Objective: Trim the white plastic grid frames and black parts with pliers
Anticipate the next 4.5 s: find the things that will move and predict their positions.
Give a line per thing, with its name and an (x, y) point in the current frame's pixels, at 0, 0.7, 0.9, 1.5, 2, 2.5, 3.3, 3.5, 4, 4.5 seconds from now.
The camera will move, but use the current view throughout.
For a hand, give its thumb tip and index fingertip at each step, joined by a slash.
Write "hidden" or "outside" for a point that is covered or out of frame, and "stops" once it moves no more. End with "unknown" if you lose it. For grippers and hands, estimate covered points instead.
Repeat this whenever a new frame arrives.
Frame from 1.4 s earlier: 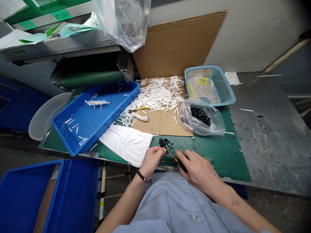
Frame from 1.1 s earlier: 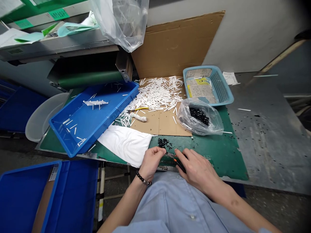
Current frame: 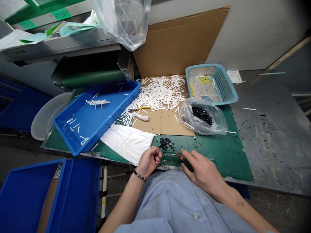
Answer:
black and orange cutting pliers: (185, 161) (186, 161) (186, 162) (185, 162) (186, 162) (185, 161) (187, 165) (186, 165) (183, 167) (186, 165)
handful of small black plastic parts: (158, 156) hidden hidden hidden hidden (165, 153) hidden hidden hidden (157, 156)
left hand: (157, 149)/(156, 153) (156, 139)/(158, 139) (154, 138)/(154, 140) (160, 152)/(162, 156) (164, 153)/(163, 156) (166, 152)/(166, 153) (170, 153)/(169, 159) (171, 153)/(169, 159) (173, 157)/(169, 163) (158, 155)/(158, 153)
right hand: (185, 163)/(181, 152) (185, 164)/(182, 151) (186, 164)/(183, 152) (184, 165)/(181, 153) (185, 164)/(182, 151) (184, 163)/(182, 150) (188, 167)/(182, 153) (188, 167)/(181, 154) (190, 169)/(182, 160) (186, 168)/(182, 157)

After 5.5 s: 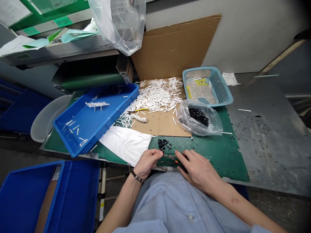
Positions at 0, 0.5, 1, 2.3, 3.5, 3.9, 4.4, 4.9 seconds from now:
left hand: (165, 152)/(161, 157) (168, 155)/(164, 160) (166, 158)/(164, 161) (164, 152)/(160, 156) (172, 156)/(167, 159) (158, 152)/(158, 152) (163, 151)/(166, 149) (159, 151)/(158, 150)
right hand: (180, 165)/(176, 153) (181, 166)/(176, 156) (184, 168)/(177, 159) (181, 165)/(177, 152) (187, 167)/(179, 158) (184, 165)/(180, 154) stops

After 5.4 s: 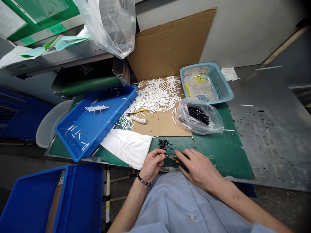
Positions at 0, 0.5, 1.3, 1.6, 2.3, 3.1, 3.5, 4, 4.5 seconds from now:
handful of small black plastic parts: (165, 155) (167, 155) (168, 157) (167, 157) (161, 156) (155, 155) hidden hidden hidden
left hand: (166, 155)/(165, 153) (167, 156)/(166, 154) (168, 158)/(167, 156) (166, 157)/(166, 155) (161, 151)/(161, 151) (158, 150)/(156, 151) (163, 151)/(163, 151) (167, 153)/(168, 153) (168, 155)/(166, 160)

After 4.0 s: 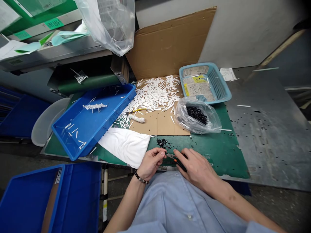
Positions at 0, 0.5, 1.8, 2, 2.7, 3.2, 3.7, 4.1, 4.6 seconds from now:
left hand: (165, 152)/(166, 152) (166, 154)/(164, 159) (163, 151)/(163, 152) (164, 151)/(163, 153) (167, 155)/(164, 160) (160, 154)/(159, 155) (157, 144)/(158, 144) (159, 148)/(159, 150) (166, 151)/(163, 155)

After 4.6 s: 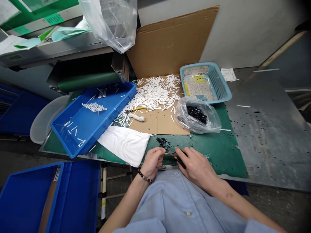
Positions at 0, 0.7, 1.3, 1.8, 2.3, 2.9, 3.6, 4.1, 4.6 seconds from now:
handful of small black plastic parts: hidden (158, 155) (150, 143) hidden hidden hidden hidden (153, 152) hidden
left hand: (166, 150)/(162, 154) (161, 152)/(160, 152) (152, 138)/(152, 139) (157, 139)/(160, 137) (157, 143)/(155, 146) (167, 149)/(163, 153) (170, 152)/(165, 156) (152, 152)/(152, 151) (157, 146)/(158, 146)

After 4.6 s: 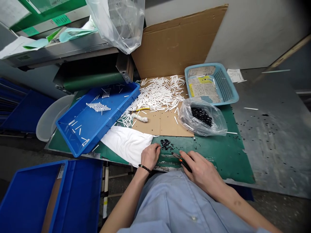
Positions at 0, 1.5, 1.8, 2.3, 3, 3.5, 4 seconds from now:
left hand: (160, 147)/(161, 148) (171, 150)/(167, 154) (173, 153)/(168, 157) (172, 154)/(169, 157) (162, 140)/(163, 141) (170, 146)/(168, 149) (173, 150)/(168, 154)

